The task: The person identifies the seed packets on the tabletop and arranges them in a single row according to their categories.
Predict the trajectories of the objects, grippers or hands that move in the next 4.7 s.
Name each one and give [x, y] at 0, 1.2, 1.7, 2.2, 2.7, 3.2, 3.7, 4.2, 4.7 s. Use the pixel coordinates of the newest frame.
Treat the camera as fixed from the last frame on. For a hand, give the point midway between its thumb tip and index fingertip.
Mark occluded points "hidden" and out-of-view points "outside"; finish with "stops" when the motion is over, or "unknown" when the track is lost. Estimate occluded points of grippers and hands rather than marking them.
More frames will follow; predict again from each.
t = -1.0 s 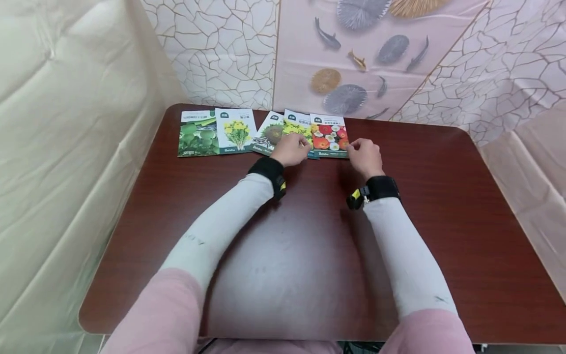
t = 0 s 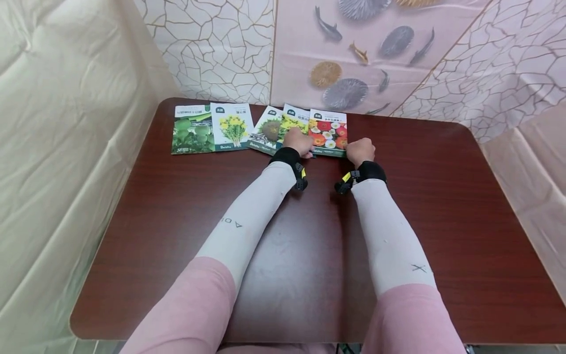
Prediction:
red and orange poppy seed packet: [327, 133] [264, 195] [260, 196] [205, 216] [163, 238] stops
left hand: [315, 141] [241, 214] [235, 218] [183, 232] [141, 251] [141, 252] [192, 216] [252, 218] [281, 155]
right hand: [353, 146] [305, 216] [298, 223] [240, 238] [196, 257] [203, 257] [261, 216] [321, 218] [321, 158]

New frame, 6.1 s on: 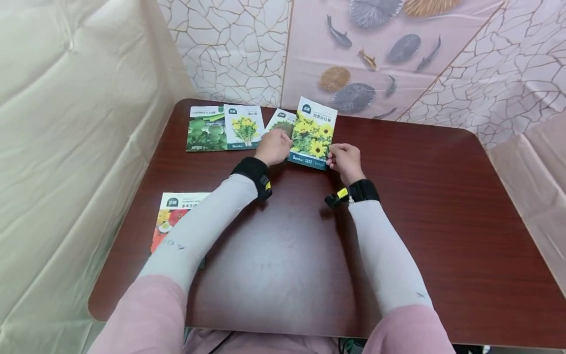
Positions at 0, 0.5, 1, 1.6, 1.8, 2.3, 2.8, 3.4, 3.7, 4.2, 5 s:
yellow ornamental sunflower seed packet: [312, 134] [299, 182] [298, 206] [246, 217] [224, 230] [218, 226] [225, 223] stops
left hand: [296, 146] [270, 200] [262, 228] [230, 236] [211, 240] [208, 241] [210, 230] [262, 222] [262, 220] [269, 154] [272, 136]
right hand: [335, 147] [332, 199] [335, 225] [284, 223] [261, 231] [257, 228] [265, 222] [311, 222] [312, 216] [305, 157] [307, 141]

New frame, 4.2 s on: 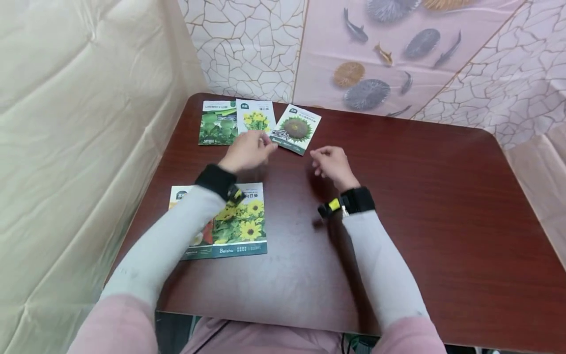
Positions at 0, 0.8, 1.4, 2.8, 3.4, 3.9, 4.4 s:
seed packet with large sunflower head: [295, 129] [299, 130] [306, 140] [293, 212] [288, 212] stops
left hand: [281, 149] [284, 132] [285, 150] [272, 222] [269, 227] [271, 217] [268, 203]
right hand: [317, 153] [319, 138] [332, 150] [325, 213] [314, 209] [319, 206] [336, 200]

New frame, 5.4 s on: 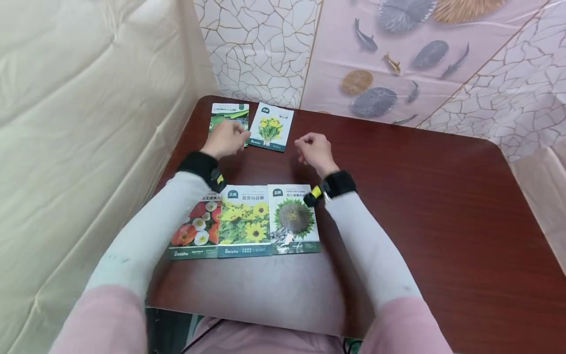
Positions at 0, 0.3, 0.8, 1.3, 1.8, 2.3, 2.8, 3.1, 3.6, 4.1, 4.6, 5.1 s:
white dandelion seed packet: [271, 127] [271, 127] [272, 126] [289, 139] [307, 200] [314, 196] [335, 211] [339, 213] [339, 216] [329, 207] stops
left hand: [255, 136] [257, 132] [257, 136] [268, 153] [279, 218] [285, 213] [315, 228] [319, 225] [317, 225] [281, 201] [241, 196] [213, 154]
right hand: [301, 142] [295, 138] [296, 138] [318, 158] [340, 218] [346, 217] [362, 220] [365, 222] [366, 223] [363, 206] [362, 207] [294, 160]

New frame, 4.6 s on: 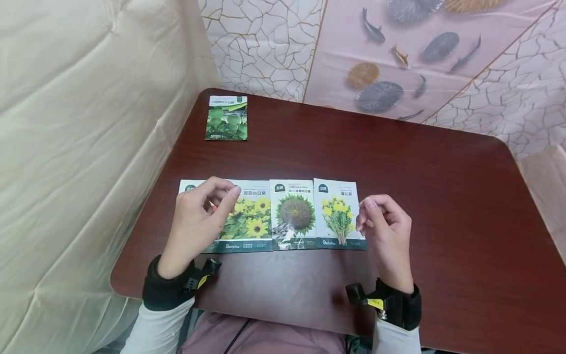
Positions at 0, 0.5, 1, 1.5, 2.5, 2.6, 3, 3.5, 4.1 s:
green gourd seed packet: [227, 118] [227, 118] [223, 117] [223, 118] [269, 158] [275, 170] [288, 183] [347, 199] [387, 213]
left hand: [243, 192] [215, 149] [208, 134] [210, 137] [243, 193] [248, 206] [256, 221] [323, 227] [367, 232]
right hand: [367, 205] [297, 156] [253, 134] [251, 136] [301, 193] [309, 207] [320, 222] [373, 229] [414, 238]

